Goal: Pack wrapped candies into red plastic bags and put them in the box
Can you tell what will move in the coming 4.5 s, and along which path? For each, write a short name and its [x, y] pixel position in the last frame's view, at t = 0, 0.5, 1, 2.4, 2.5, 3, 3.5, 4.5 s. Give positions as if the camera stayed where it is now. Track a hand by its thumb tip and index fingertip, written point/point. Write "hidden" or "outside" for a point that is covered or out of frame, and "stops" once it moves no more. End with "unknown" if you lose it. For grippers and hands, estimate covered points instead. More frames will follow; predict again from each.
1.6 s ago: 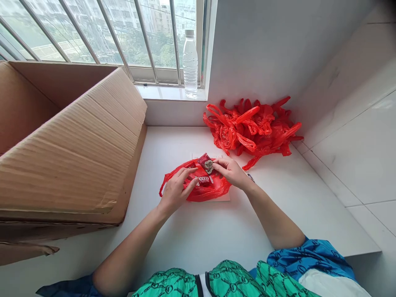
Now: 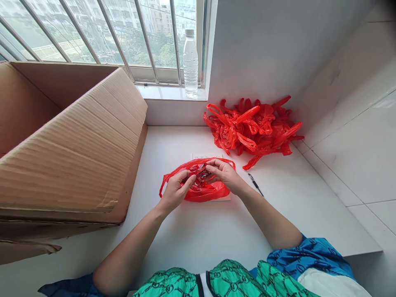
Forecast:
red plastic bag of candies: [200, 185] [200, 185] [203, 182] [202, 169] [202, 170] [209, 178] [207, 181] [202, 177]
dark brown wrapped candy: [204, 173] [212, 181] [212, 181] hidden hidden hidden hidden hidden
left hand: [196, 177]/[194, 185] [173, 165]/[173, 164] [171, 192]/[164, 200] [174, 140]/[155, 120] [178, 143]/[170, 132] [188, 135]/[190, 150] [209, 159]/[206, 165] [182, 137]/[182, 133]
right hand: [207, 168]/[205, 169] [223, 158]/[220, 156] [228, 167]/[227, 160] [230, 167]/[223, 132] [224, 156]/[218, 135] [223, 132]/[217, 131] [218, 137]/[201, 145] [226, 162]/[246, 169]

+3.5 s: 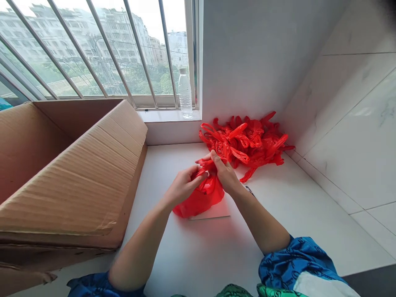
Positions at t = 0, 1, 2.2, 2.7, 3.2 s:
red plastic bag of candies: [200, 196] [197, 192] [203, 186] stops
left hand: [205, 175]/[203, 181] [180, 156]/[180, 152] [208, 182]/[202, 169] stops
right hand: [211, 154]/[197, 163] [219, 177]/[239, 182] [207, 182]/[201, 167] [204, 187]/[201, 170] [203, 191]/[200, 171]

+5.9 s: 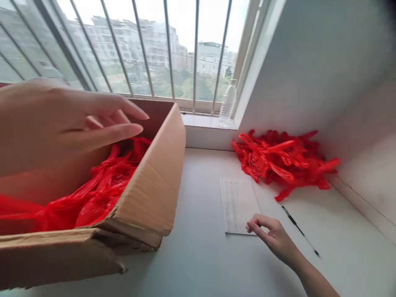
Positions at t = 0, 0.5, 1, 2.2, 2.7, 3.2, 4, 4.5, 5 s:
red plastic bag of candies: [306, 173] [307, 170] [308, 183] [250, 202] [254, 201] [246, 205] [241, 201] [238, 205] [237, 205]
right hand: [249, 225]/[250, 236] [305, 175]/[306, 185] [329, 178]/[325, 175] [275, 190]/[271, 192] [268, 195]/[267, 190] [260, 194]/[254, 186] [266, 201]/[262, 198] [242, 198]/[241, 185] [243, 198]/[241, 185]

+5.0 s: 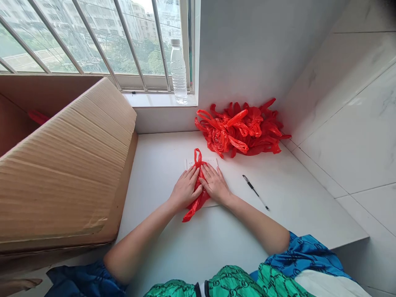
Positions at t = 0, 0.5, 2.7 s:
red plastic bag of candies: [198, 186] [199, 184] outside
left hand: [201, 185]/[201, 169] [195, 175]/[195, 164] unknown
right hand: [201, 179]/[201, 167] [207, 174]/[207, 163] outside

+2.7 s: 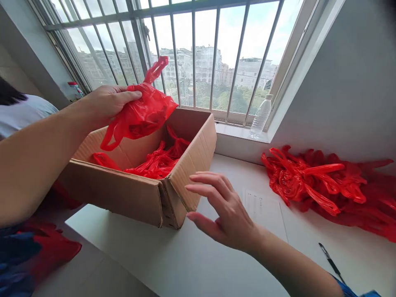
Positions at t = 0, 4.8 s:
red plastic bag of candies: [290, 180] [291, 170]
left hand: [110, 80]/[135, 98] [258, 266]/[266, 270]
right hand: [190, 213]/[184, 190] [292, 177]/[290, 173]

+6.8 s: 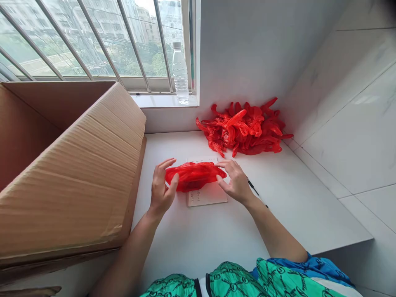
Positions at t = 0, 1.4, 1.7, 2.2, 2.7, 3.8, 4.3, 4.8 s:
red plastic bag of candies: [194, 176] [190, 192] [187, 193] [188, 186] [196, 189] [195, 183] [197, 184] [193, 184]
left hand: [178, 175]/[177, 163] [163, 189]/[164, 202] [153, 193]/[149, 204] [205, 198]/[205, 190] [186, 204]/[179, 190] [192, 195]/[191, 188] [195, 194]/[192, 192] [188, 185]/[182, 182]
right hand: [218, 176]/[215, 167] [204, 185]/[204, 188] [202, 198]/[202, 190] [208, 181]/[204, 177] [223, 186]/[222, 185] [203, 170]/[204, 171] [206, 168]/[206, 174] [210, 170]/[206, 174]

